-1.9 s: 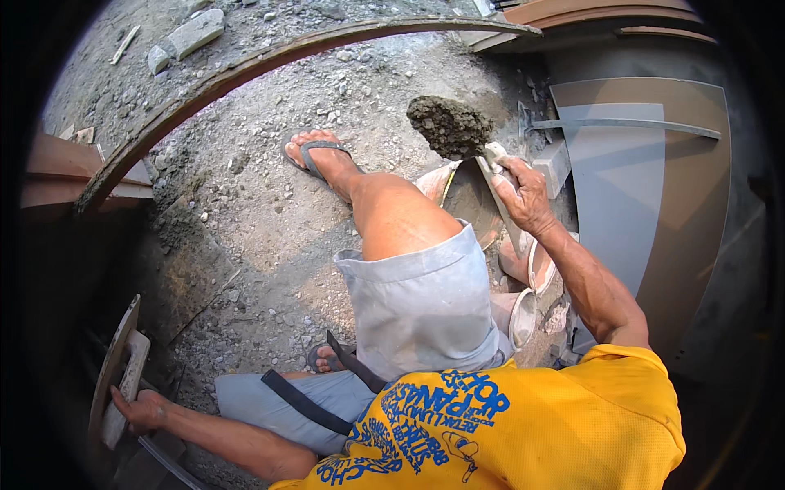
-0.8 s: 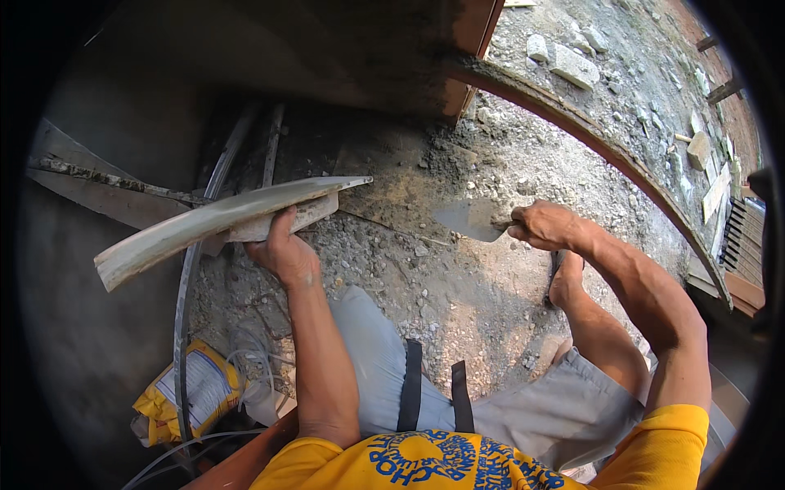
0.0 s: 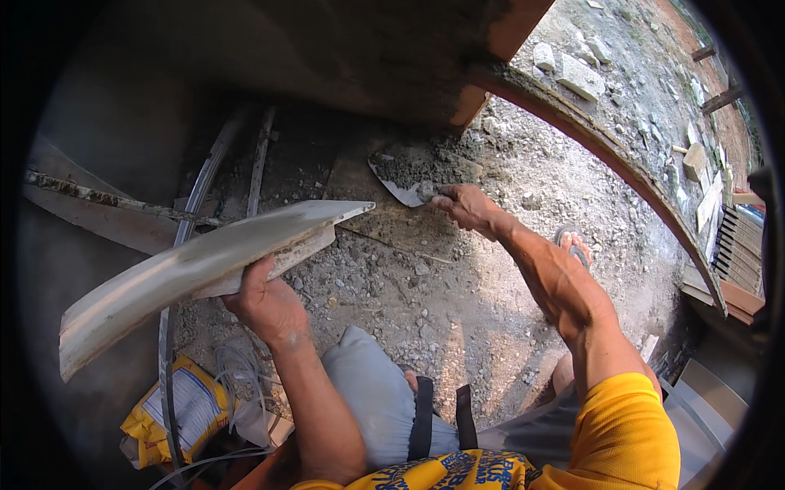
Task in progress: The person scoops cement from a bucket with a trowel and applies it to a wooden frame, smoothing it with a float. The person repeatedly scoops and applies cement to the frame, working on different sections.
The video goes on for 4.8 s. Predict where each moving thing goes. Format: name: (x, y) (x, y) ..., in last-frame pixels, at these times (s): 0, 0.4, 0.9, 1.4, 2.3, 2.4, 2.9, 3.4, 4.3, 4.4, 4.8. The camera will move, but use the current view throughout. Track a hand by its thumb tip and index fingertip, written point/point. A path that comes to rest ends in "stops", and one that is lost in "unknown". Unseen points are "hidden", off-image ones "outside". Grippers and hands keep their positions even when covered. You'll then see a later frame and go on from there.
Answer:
pointed metal trowel with wooden handle: (412, 194) (442, 166) (322, 172) (325, 135) (641, 288) (653, 343) (596, 414) (580, 392) (590, 407) (575, 405) (579, 396)
rectangular wooden plastering float: (208, 261) (216, 255) (192, 297) (191, 321) (240, 208) (251, 198) (290, 184) (297, 183) (270, 211) (271, 211) (263, 205)
left hand: (261, 257)/(229, 238) (268, 250)/(233, 231) (260, 278)/(224, 264) (250, 310)/(224, 290) (291, 207)/(253, 193) (296, 204)/(259, 190) (322, 196)/(313, 186) (328, 199)/(304, 176) (292, 219)/(287, 207) (295, 220)/(291, 207) (277, 216)/(281, 203)
right hand: (434, 199)/(443, 200) (464, 165)/(474, 172) (343, 176)/(346, 176) (339, 144)/(341, 132) (648, 336)/(649, 324) (647, 386)/(649, 375) (580, 437)/(588, 440) (580, 409)/(583, 406) (582, 424)/(580, 427) (574, 418)/(572, 423) (579, 412)/(565, 409)

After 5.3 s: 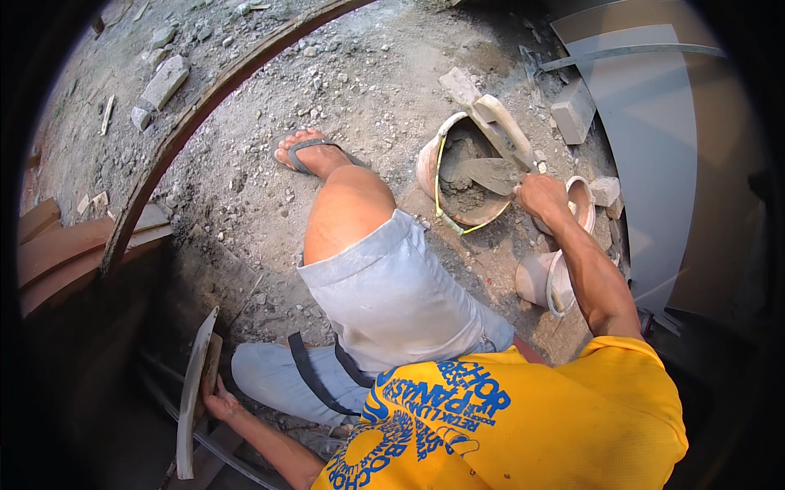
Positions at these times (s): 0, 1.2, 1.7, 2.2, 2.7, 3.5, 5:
pointed metal trowel with wooden handle: (498, 178) (489, 196) (482, 172) (490, 199) (479, 188) (242, 263) (175, 254)
rectangular wooden plastering float: (198, 386) (201, 386) (199, 387) (199, 385) (200, 387) (229, 396) (196, 383)
left hand: (200, 379)/(198, 372) (205, 382)/(201, 374) (202, 383)/(199, 376) (200, 382)/(198, 374) (201, 383)/(198, 375) (231, 371)/(220, 380) (209, 350)/(199, 358)
right hand: (519, 189)/(528, 190) (506, 204)/(522, 200) (502, 179)/(490, 198) (511, 206)/(525, 205) (491, 210)/(491, 217) (254, 239)/(261, 214) (187, 238)/(197, 220)

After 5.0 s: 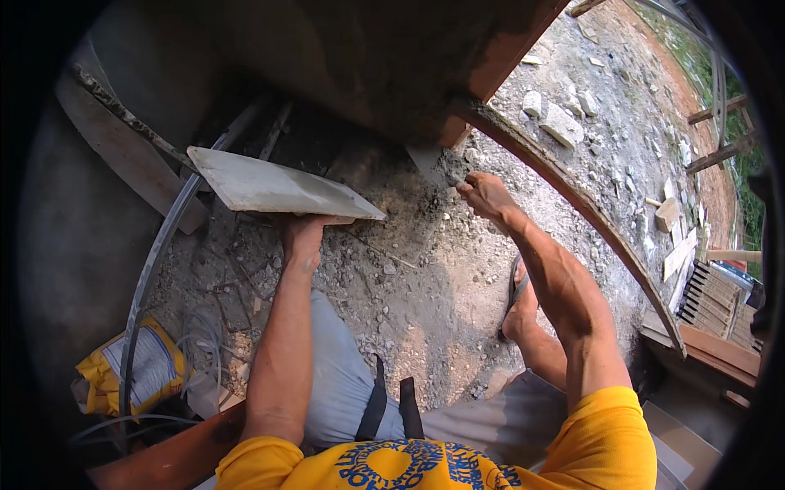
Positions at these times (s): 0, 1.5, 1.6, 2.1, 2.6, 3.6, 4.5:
pointed metal trowel with wooden handle: (435, 167) (446, 149) (448, 148) (432, 159) (421, 153) (431, 141) (451, 142)
rectangular wooden plastering float: (282, 190) (261, 193) (260, 195) (257, 195) (262, 193) (273, 179) (282, 177)
left hand: (334, 213)/(312, 193) (320, 210)/(291, 190) (319, 210)/(291, 191) (315, 208)/(286, 192) (319, 209)/(285, 188) (321, 202)/(299, 186) (327, 205)/(307, 192)
right hand: (459, 185)/(471, 192) (462, 186)/(470, 181) (460, 187)/(469, 180) (441, 194)/(446, 191) (431, 187)/(436, 180) (444, 179)/(453, 166) (451, 193)/(466, 184)

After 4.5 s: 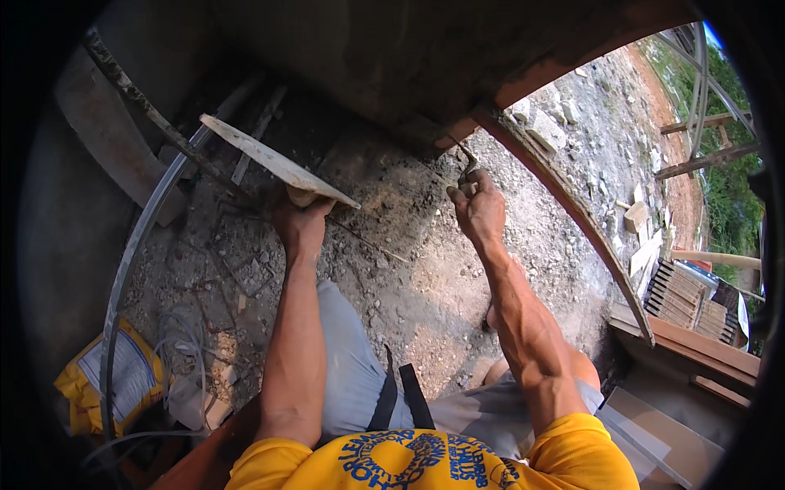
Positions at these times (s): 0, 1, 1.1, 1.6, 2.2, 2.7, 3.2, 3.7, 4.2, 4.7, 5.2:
pointed metal trowel with wooden handle: (456, 142) (654, 234) (663, 258) (662, 248) (650, 250) (642, 235) (642, 238) (641, 234) (645, 230) (606, 355) (531, 422)
rectangular wooden plastering float: (282, 165) (355, 81) (379, 50) outside outside outside (387, 23) (394, 29) (387, 54) (259, 135) (276, 154)
left hand: (330, 197)/(308, 183) (389, 125)/(365, 113) (410, 98)/(384, 87) (467, 30)/(415, 8) (460, 50)/(421, 29) (472, 45)/(432, 19) (424, 85)/(395, 59) (426, 82)/(402, 59) (407, 92)/(379, 74) (301, 150)/(272, 129) (298, 170)/(289, 159)
right hand: (453, 191)/(467, 183) (624, 291)/(636, 284) (627, 310)/(635, 307) (630, 297)/(637, 289) (622, 298)/(628, 290) (620, 289)/(626, 280) (623, 294)/(627, 284) (619, 289)/(625, 279) (622, 283)/(626, 275) (587, 382)/(585, 382) (527, 441)/(526, 445)

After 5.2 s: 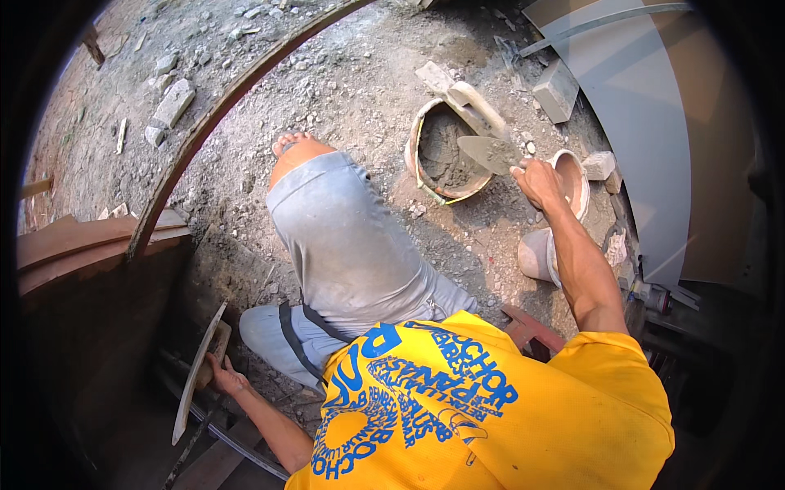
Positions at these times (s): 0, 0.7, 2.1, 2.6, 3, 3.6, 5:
pointed metal trowel with wooden handle: (495, 156) (473, 167) (259, 93) (234, 290) (212, 267) (196, 242) (113, 240)
rectangular wooden plastering float: (201, 367) (203, 370) (229, 380) (281, 370) (283, 378) (279, 380) (237, 382)
left hand: (209, 354)/(205, 353) (207, 364)/(203, 362) (237, 353)/(228, 359) (282, 357)/(269, 367) (288, 362)/(277, 369) (286, 362)/(277, 366) (244, 358)/(234, 364)
right hand: (516, 170)/(525, 168) (481, 179)/(490, 175) (303, 86)/(311, 66) (225, 264)/(236, 257) (230, 251)/(226, 238) (215, 243)/(209, 233) (144, 229)/(124, 214)

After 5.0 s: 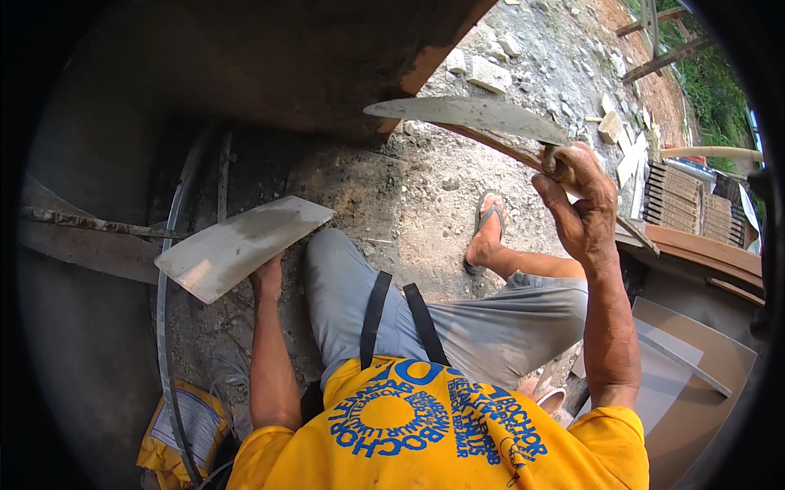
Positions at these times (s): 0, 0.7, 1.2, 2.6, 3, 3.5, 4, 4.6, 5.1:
pointed metal trowel with wooden handle: (497, 119) (538, 341) (520, 342) (382, 151) (376, 136) (371, 121) (352, 184) (368, 114) (388, 126)
rectangular wooden plastering float: (243, 246) (240, 212) (239, 213) (259, 253) (253, 244) (247, 243) stops
left hand: (279, 246)/(259, 234) (255, 215)/(246, 206) (256, 217)/(246, 208) (289, 252)/(278, 243) (291, 243)/(275, 234) (285, 242)/(273, 233) (282, 244)/(268, 234) (289, 240)/(276, 231) (284, 243)/(269, 235)
right hand: (536, 182)/(547, 156) (542, 356)/(542, 359) (524, 349)/(514, 353) (443, 147)/(458, 151) (407, 165)/(417, 162) (425, 175)/(434, 155) (405, 173)/(420, 175) (398, 163)/(408, 149) (410, 174)/(418, 158)

